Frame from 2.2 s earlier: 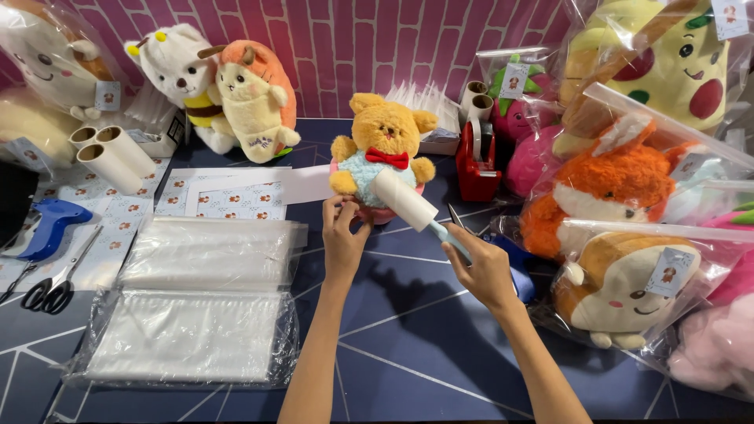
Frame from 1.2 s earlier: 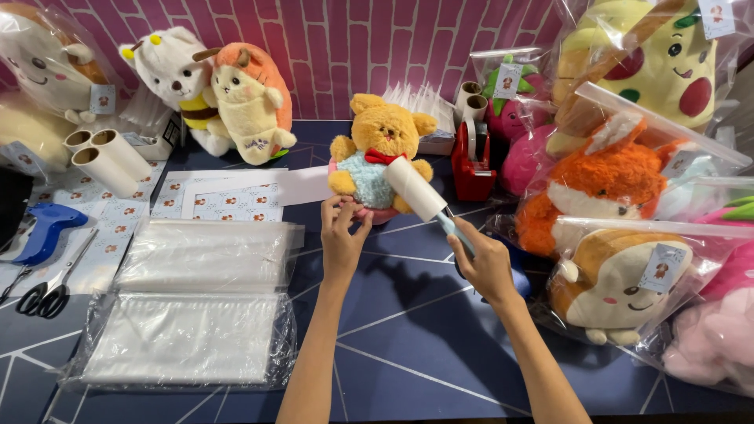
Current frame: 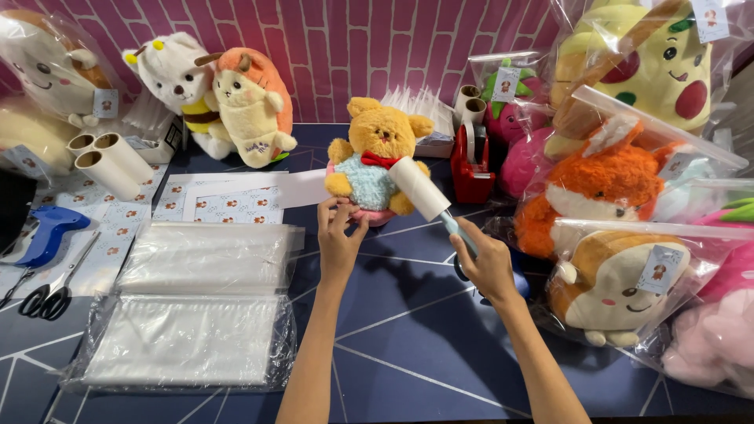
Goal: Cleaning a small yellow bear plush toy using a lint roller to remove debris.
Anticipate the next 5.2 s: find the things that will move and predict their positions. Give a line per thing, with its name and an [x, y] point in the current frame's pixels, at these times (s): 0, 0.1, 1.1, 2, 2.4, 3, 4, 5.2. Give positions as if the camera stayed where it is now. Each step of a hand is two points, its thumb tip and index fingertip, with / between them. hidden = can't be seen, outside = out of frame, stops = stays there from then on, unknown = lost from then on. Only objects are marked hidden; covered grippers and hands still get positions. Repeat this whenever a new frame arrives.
lint roller with light blue handle: [429, 199] [415, 210] [415, 205] [404, 213] [405, 212] [415, 206] [406, 212] [404, 214]
yellow bear plush with red bow tie: [376, 157] [375, 158] [378, 156] [393, 162] [394, 163] [392, 161] stops
left hand: [365, 215]/[355, 213] [364, 217]/[354, 214] [361, 216]/[353, 211] [369, 221]/[363, 217] [371, 221]/[362, 212] [370, 220]/[342, 196] [380, 219]/[341, 189] [380, 220]/[343, 190]
right hand: [451, 236]/[451, 222] [443, 242]/[443, 228] [438, 245]/[438, 226] [432, 245]/[429, 228] [434, 243]/[431, 226] [441, 243]/[439, 225] [435, 244]/[432, 227] [434, 243]/[431, 225]

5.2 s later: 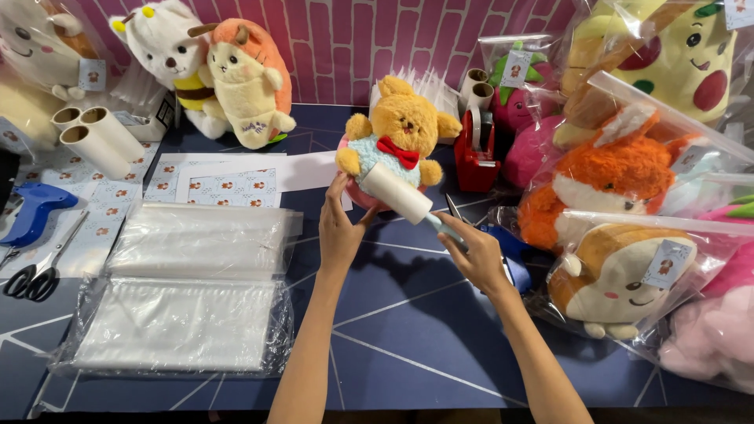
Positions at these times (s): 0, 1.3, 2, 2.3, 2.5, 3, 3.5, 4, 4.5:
lint roller with light blue handle: [408, 203] [434, 136] [455, 129] [441, 130] [475, 127] [457, 119] [430, 134] [479, 129] [440, 158]
yellow bear plush with red bow tie: [394, 143] [392, 146] [391, 145] [385, 144] [383, 144] [392, 147] [403, 158] [413, 174] [407, 168]
left hand: [383, 208]/[346, 175] [376, 207]/[357, 202] [379, 205]/[358, 201] [373, 204]/[352, 199] [372, 203]/[351, 199] [376, 205]/[356, 199] [371, 203]/[355, 183] [365, 207]/[359, 187] [366, 207]/[357, 186]
right hand: [438, 233]/[436, 215] [451, 179]/[453, 161] [462, 170]/[462, 159] [449, 178]/[452, 166] [473, 175]/[474, 164] [469, 165]/[469, 152] [456, 174]/[460, 158] [496, 175]/[498, 160] [473, 197]/[475, 182]

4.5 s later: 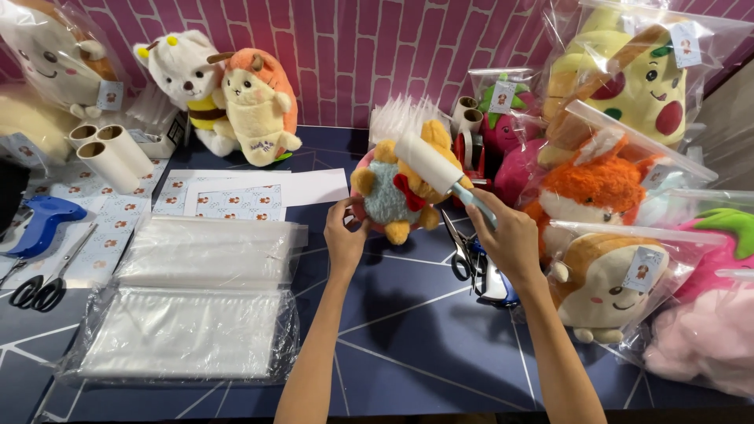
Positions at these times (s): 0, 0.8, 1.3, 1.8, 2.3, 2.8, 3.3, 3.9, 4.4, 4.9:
lint roller with light blue handle: [439, 172] [425, 167] [413, 173] [428, 163] [437, 152] [405, 174] [397, 183] [423, 151] [429, 150] [401, 182]
yellow bear plush with red bow tie: [408, 183] [406, 178] [411, 174] [409, 174] [402, 172] [395, 163] [394, 162] [388, 163] stops
right hand: [470, 207]/[471, 194] [453, 198]/[454, 188] [439, 206]/[438, 192] [450, 198]/[453, 183] [454, 191]/[457, 176] [428, 210]/[430, 191] [428, 211]/[427, 195] [443, 195]/[443, 174] [451, 190]/[450, 172] [432, 209]/[430, 192]

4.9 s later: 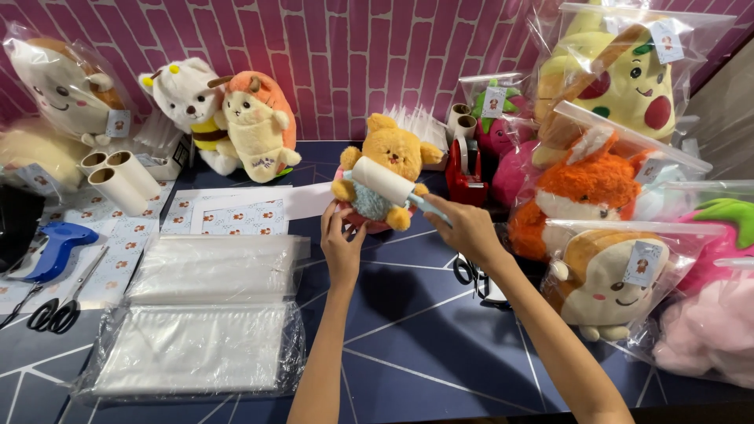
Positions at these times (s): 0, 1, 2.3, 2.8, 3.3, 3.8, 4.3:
lint roller with light blue handle: [396, 190] [394, 181] [393, 223] [418, 211] [410, 224] [413, 219] [434, 202]
yellow bear plush with red bow tie: [383, 172] [382, 171] [379, 170] [376, 169] [375, 167] [370, 165] [367, 165]
left hand: [368, 219]/[352, 211] [367, 219]/[334, 210] [360, 220]/[339, 211] [362, 222]/[349, 214] stops
right hand: [428, 214]/[425, 198] [421, 216]/[420, 200] [426, 248]/[421, 234] [442, 244]/[438, 226] [438, 250]/[433, 234] [440, 246]/[437, 229] [453, 235]/[451, 220]

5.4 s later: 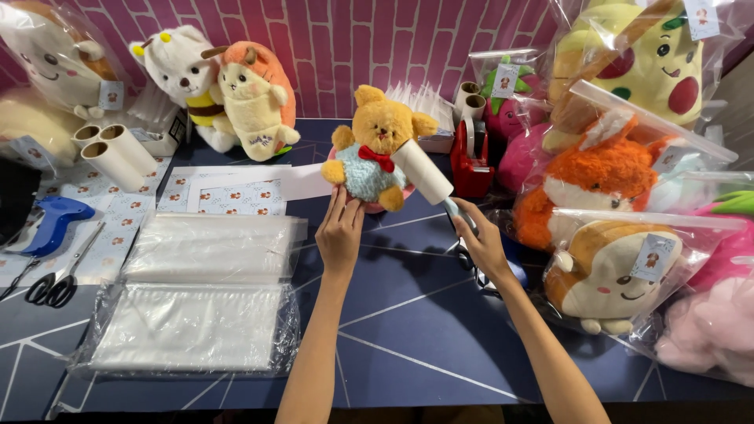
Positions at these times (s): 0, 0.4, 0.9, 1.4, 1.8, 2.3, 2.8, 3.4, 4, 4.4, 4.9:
lint roller with light blue handle: [431, 184] [411, 181] [396, 170] [412, 129] [405, 134] [396, 151] [390, 169] [397, 165] [395, 167] [392, 162] [391, 181]
yellow bear plush with red bow tie: [373, 148] [379, 147] [378, 146] [383, 148] [387, 150] [390, 152] [393, 152] [399, 154] [386, 149] stops
right hand: [455, 217]/[449, 200] [435, 210]/[433, 191] [430, 195]/[426, 178] [437, 167]/[435, 147] [433, 171]/[430, 150] [425, 181]/[422, 164] [422, 193]/[420, 178] [426, 193]/[421, 175] [429, 190]/[424, 174] [424, 189]/[420, 170] [423, 195]/[417, 180]

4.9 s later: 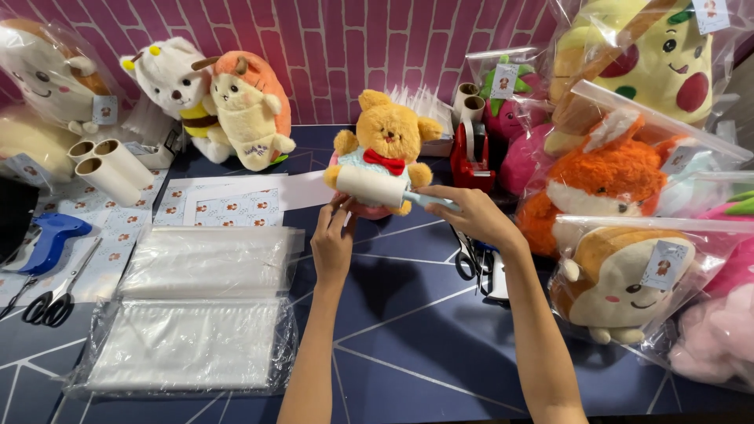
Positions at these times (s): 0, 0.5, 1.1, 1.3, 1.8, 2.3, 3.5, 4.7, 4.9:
lint roller with light blue handle: [386, 190] [392, 182] [398, 169] [390, 183] [414, 137] [406, 160] [414, 138] [391, 168] [419, 136]
right hand: [420, 203]/[414, 187] [430, 197]/[422, 180] [434, 196]/[425, 176] [428, 199]/[419, 181] [445, 175]/[442, 153] [444, 185]/[439, 164] [441, 177]/[437, 153] [433, 194]/[422, 173] [444, 181]/[441, 156]

